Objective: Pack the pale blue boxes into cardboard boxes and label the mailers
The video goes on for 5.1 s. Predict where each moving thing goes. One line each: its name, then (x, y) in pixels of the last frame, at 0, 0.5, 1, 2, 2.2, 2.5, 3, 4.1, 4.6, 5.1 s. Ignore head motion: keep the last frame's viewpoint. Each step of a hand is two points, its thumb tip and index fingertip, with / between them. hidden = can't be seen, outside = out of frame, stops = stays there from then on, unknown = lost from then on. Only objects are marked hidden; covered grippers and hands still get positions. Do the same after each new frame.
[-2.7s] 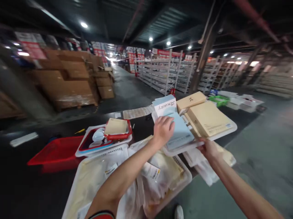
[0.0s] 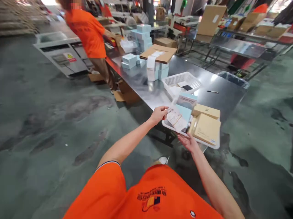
white plastic tray of blue and tan boxes: (195, 122) (180, 121) (180, 121) hidden hidden hidden hidden hidden hidden hidden
white shipping label: (175, 118) (276, 138) outside outside outside outside outside outside outside outside
left hand: (168, 112)/(171, 110) (270, 128)/(268, 126) outside outside outside outside outside outside outside outside
right hand: (187, 135)/(185, 134) (292, 147)/(284, 149) outside outside outside outside outside outside outside outside

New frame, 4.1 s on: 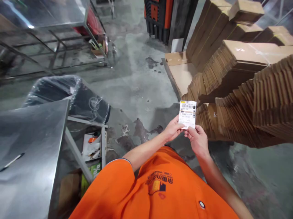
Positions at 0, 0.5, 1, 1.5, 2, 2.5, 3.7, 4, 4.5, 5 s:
white shipping label: (187, 114) (186, 114) (187, 114) (185, 113) (184, 113) (176, 112) (201, 120) (202, 123) (202, 127) (200, 127)
left hand: (187, 127)/(188, 117) (186, 125)/(187, 116) (187, 126)/(186, 117) (185, 126)/(185, 116) (185, 124)/(185, 115) (178, 122)/(177, 112) (202, 130)/(197, 116) (204, 134)/(201, 120) (201, 136)/(200, 124) (198, 135)/(196, 123)
right hand: (188, 127)/(190, 127) (187, 126)/(190, 127) (186, 125)/(189, 126) (186, 125)/(188, 126) (185, 124)/(188, 125) (178, 122)/(181, 123) unknown

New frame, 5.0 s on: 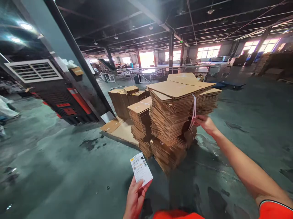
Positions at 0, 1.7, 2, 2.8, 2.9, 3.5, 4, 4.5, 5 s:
white shipping label: (141, 169) (211, 125) (218, 107) (221, 170) (213, 177) (197, 151) (188, 138) (187, 139) (192, 141)
white binding strap: (194, 113) (194, 113) (193, 120) (195, 118) (195, 118) (186, 114) (187, 112) (187, 111) (185, 115)
left hand: (144, 178)/(139, 168) (191, 122)/(199, 121) (200, 105)/(202, 106) (207, 146)/(212, 152) (208, 152)/(210, 159) unknown
right hand: (193, 119)/(193, 120) (198, 122)/(198, 121) (193, 117)/(192, 118) (196, 126)/(194, 128) (196, 126)/(194, 128) (196, 130)/(193, 130) (198, 127)/(191, 126) (196, 125)/(190, 121) (196, 127)/(192, 128)

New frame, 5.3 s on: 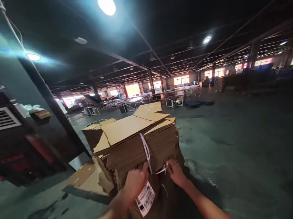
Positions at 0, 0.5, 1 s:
white shipping label: (145, 198) (144, 209) (151, 201)
white binding strap: (147, 152) (143, 149) (144, 146)
left hand: (143, 170)/(145, 164) (138, 174)/(141, 168) (142, 169)/(143, 160)
right hand: (164, 164)/(162, 165) (147, 161)/(147, 161) (145, 162)/(147, 159)

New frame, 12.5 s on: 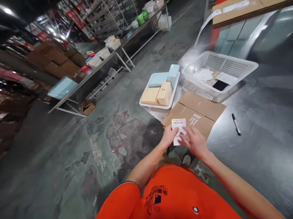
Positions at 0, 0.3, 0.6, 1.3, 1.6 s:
white shipping label: (179, 131) (167, 126) (166, 126) (161, 127) (161, 124)
left hand: (178, 128)/(179, 129) (170, 122)/(167, 121) (167, 122)/(165, 122) (160, 132)/(162, 132) (159, 131)/(161, 133)
right hand: (182, 134)/(183, 134) (205, 118)/(199, 118) (177, 116)/(182, 117) (162, 116)/(167, 120) (162, 115)/(166, 120)

